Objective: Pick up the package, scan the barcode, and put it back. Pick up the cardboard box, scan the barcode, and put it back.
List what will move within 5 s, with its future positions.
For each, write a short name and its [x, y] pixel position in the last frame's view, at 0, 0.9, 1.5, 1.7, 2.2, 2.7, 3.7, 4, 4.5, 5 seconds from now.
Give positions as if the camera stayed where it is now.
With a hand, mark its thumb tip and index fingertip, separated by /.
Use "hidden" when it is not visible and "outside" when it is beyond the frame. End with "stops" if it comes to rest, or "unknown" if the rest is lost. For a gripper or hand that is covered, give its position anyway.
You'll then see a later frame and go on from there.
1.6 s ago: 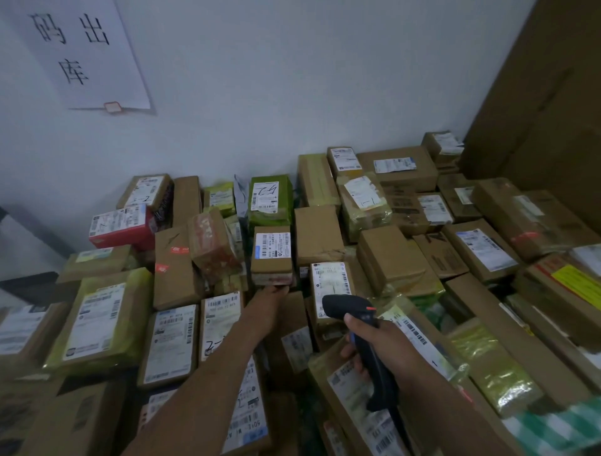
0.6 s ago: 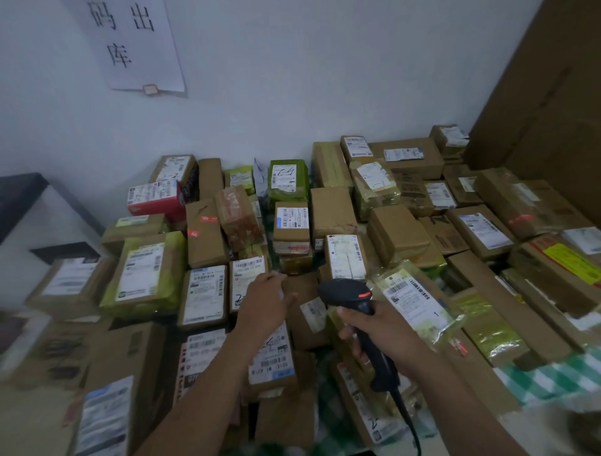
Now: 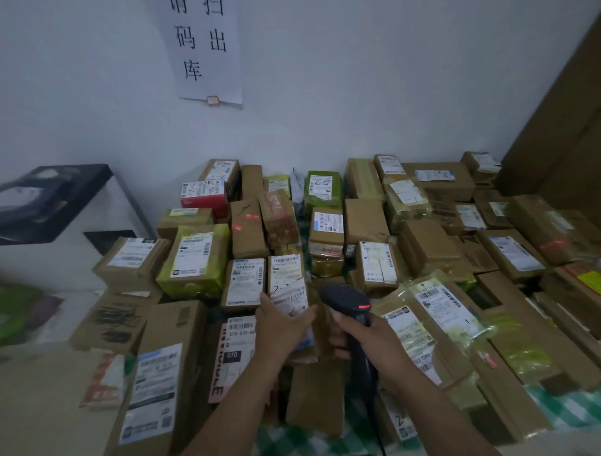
black handheld barcode scanner: [355, 326] [335, 306] [335, 312] [352, 303] [409, 305] [424, 310] [386, 316] [379, 342] [360, 318] [346, 295]
small cardboard box with blue-edged white label: [297, 320] [231, 269] [236, 271] [257, 275] [337, 288] [350, 278] [334, 279] stops
plain brown cardboard box labelled on one face: [316, 397] [316, 397] [316, 397] [316, 397] [316, 397] [316, 397] [316, 397] [319, 392] [310, 322] [287, 295]
left hand: [313, 306]/[263, 291] [233, 278]/[193, 264] [237, 281]/[198, 264] [254, 283]/[224, 264] [331, 285]/[319, 281] [340, 271]/[319, 271] [336, 344]/[330, 325] [353, 391]/[305, 336] [308, 315]/[276, 298] [291, 320]/[269, 279]
right hand: [334, 316]/[333, 316] [314, 305]/[326, 318] [313, 310]/[321, 320] [331, 297]/[340, 318] [392, 290]/[389, 314] [413, 292]/[403, 316] [364, 301]/[367, 317] [358, 332]/[365, 347] [341, 305]/[342, 321] [326, 291]/[330, 307]

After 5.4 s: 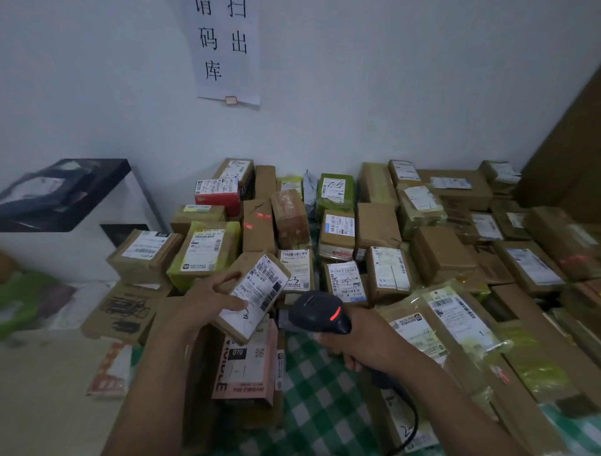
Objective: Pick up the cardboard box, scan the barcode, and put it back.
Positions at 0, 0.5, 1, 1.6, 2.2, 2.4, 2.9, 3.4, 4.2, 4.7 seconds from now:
black handheld barcode scanner: [331, 324] [325, 326] [389, 302] [418, 332] [392, 310] [372, 295] [358, 281] [353, 268] [335, 254] [340, 254]
plain brown cardboard box labelled on one face: [251, 295] [246, 302] [304, 328] [330, 369] [336, 376] stops
small taped cardboard box marked 2-3: [297, 271] [297, 271] [297, 271] [297, 271] [297, 271] [297, 271] [297, 266] [305, 252] [257, 248] [266, 249]
left hand: [244, 310]/[242, 273] [239, 317]/[236, 281] [304, 326]/[286, 291] [356, 391]/[317, 326] [331, 376]/[321, 333] [326, 347]/[320, 329] [324, 284]/[284, 257] [327, 271]/[275, 247] [265, 259]/[229, 239] [272, 263]/[231, 238]
right hand: [315, 337]/[323, 334] [310, 337]/[318, 335] [373, 289]/[372, 315] [404, 309]/[401, 328] [376, 288]/[374, 306] [356, 277]/[356, 294] [343, 268]/[343, 283] [337, 263]/[338, 265] [317, 243]/[321, 262] [322, 242]/[326, 258]

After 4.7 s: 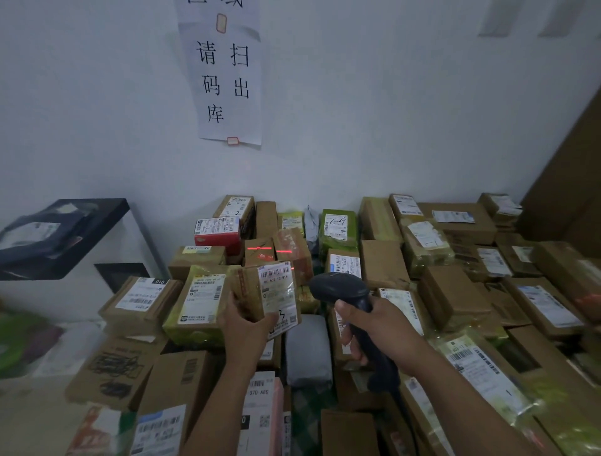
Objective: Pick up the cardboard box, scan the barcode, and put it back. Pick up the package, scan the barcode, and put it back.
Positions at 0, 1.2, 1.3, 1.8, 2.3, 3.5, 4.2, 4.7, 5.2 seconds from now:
black handheld barcode scanner: [353, 313] [392, 321] [384, 324] [383, 326] [384, 323] [377, 309] [346, 331] [346, 333] [392, 323]
small taped cardboard box marked 2-3: [269, 297] [366, 306] stops
grey plastic mailer bag: [308, 350] [314, 336] [311, 340] [310, 337] [311, 303] [301, 290] [279, 324] [282, 325] [310, 335]
left hand: [277, 315]/[233, 287] [323, 336]/[318, 338] [326, 356]/[295, 337] [338, 362]/[285, 337] [325, 331]/[297, 306] [279, 283]/[262, 277] [269, 294]/[260, 289] [273, 296]/[260, 285] [303, 313]/[296, 308]
right hand: [334, 300]/[338, 317] [375, 308]/[374, 327] [369, 311]/[367, 327] [369, 312]/[366, 328] [368, 310]/[366, 327] [363, 299]/[359, 314] [332, 344]/[338, 336] [333, 344]/[338, 337] [372, 310]/[377, 326]

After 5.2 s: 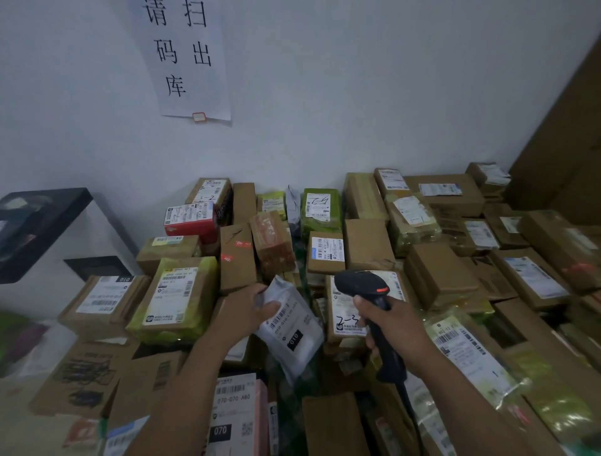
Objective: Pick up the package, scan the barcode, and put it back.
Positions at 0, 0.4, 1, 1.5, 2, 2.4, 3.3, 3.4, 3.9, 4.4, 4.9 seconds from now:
black handheld barcode scanner: [374, 311] [370, 311] [355, 305] [349, 284] [352, 283] [356, 296] [341, 323] [341, 322] [362, 311] [352, 298] [353, 282]
grey plastic mailer bag: [289, 326] [290, 298] [296, 333] [297, 345] stops
cardboard box with red-printed tape: [271, 242] [271, 242] [271, 242] [273, 229] [280, 235] [265, 273] [245, 273] [247, 273] [272, 294] [295, 318] [292, 342]
left hand: [281, 304]/[274, 299] [286, 304]/[274, 271] [299, 365]/[297, 333] [295, 241]/[258, 223] [286, 250]/[249, 232] [257, 300]/[241, 283] [251, 308]/[216, 286] [252, 309]/[216, 285] [266, 313]/[255, 307] [287, 330]/[276, 322] [287, 280]/[282, 275]
right hand: [352, 299]/[359, 315] [353, 298]/[355, 318] [340, 294]/[341, 313] [334, 273]/[338, 292] [337, 272]/[340, 289] [338, 281]/[339, 303] [323, 315]/[332, 336] [322, 315]/[330, 336] [340, 294]/[344, 317] [333, 284]/[335, 298] [337, 270]/[338, 290]

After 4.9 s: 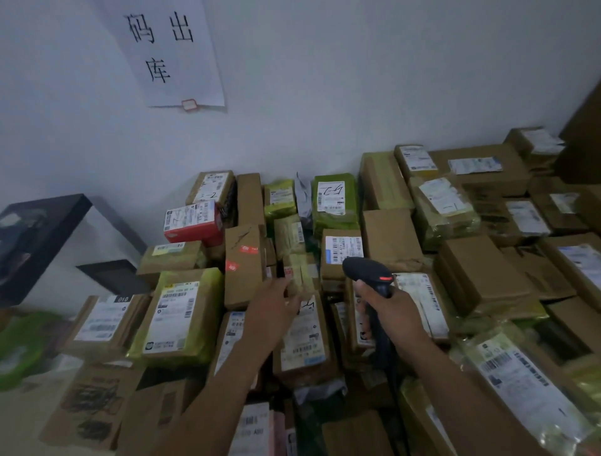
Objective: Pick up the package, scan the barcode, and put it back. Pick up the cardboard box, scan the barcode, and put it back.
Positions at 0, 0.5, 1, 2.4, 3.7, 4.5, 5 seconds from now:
black handheld barcode scanner: [376, 297] [383, 294] [383, 292] [394, 324] [350, 346] [376, 339] [415, 297]
yellow-taped box with large white label: [300, 273] [305, 271] [300, 271] [321, 311] [237, 309] [264, 311] [298, 280]
left hand: [299, 292]/[294, 284] [314, 293]/[306, 256] [322, 291]/[296, 261] [310, 341]/[284, 294] [226, 325]/[202, 291] [256, 318]/[231, 295] [300, 282]/[269, 270]
right hand: [356, 284]/[358, 306] [365, 278]/[367, 301] [368, 278]/[369, 300] [374, 323]/[362, 309] [327, 359]/[339, 354] [354, 343]/[362, 348] [391, 279]/[393, 304]

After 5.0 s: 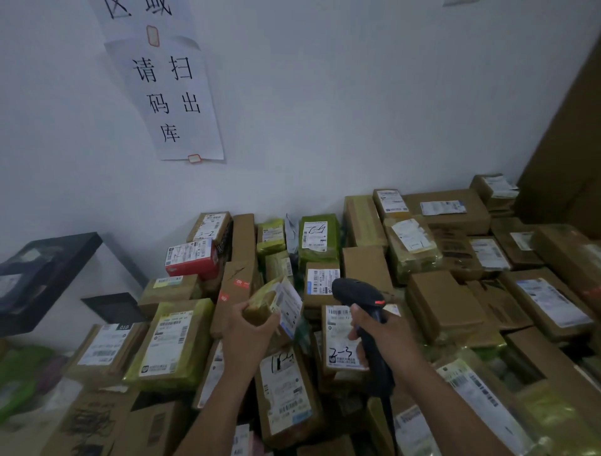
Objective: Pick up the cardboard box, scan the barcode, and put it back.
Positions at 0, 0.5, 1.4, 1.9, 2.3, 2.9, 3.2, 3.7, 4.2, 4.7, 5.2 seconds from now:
black handheld barcode scanner: [368, 322] [342, 300] [320, 277] [329, 275] [330, 276] [330, 274] [336, 280] [322, 315] [316, 322] [315, 302] [326, 239]
yellow-taped box with large white label: [275, 308] [268, 280] [289, 299] [290, 312] stops
small yellow-taped package with barcode sticker: [279, 266] [279, 266] [279, 266] [279, 266] [279, 266] [278, 255] [265, 266] [234, 278] [226, 282] [233, 268] [267, 246]
left hand: [278, 310]/[253, 300] [272, 295]/[248, 287] [286, 312]/[272, 289] [287, 302]/[279, 281] [302, 282]/[269, 268] [292, 271]/[265, 252] [268, 289]/[238, 254] [224, 319]/[202, 264] [215, 327]/[190, 271] [228, 307]/[196, 260] [277, 261]/[236, 247]
right hand: [348, 306]/[352, 328] [328, 282]/[325, 303] [307, 259]/[307, 283] [320, 258]/[316, 280] [321, 259]/[318, 282] [320, 257]/[318, 281] [319, 265]/[322, 286] [299, 314]/[313, 327] [294, 322]/[309, 338] [293, 298]/[306, 316] [313, 224]/[316, 244]

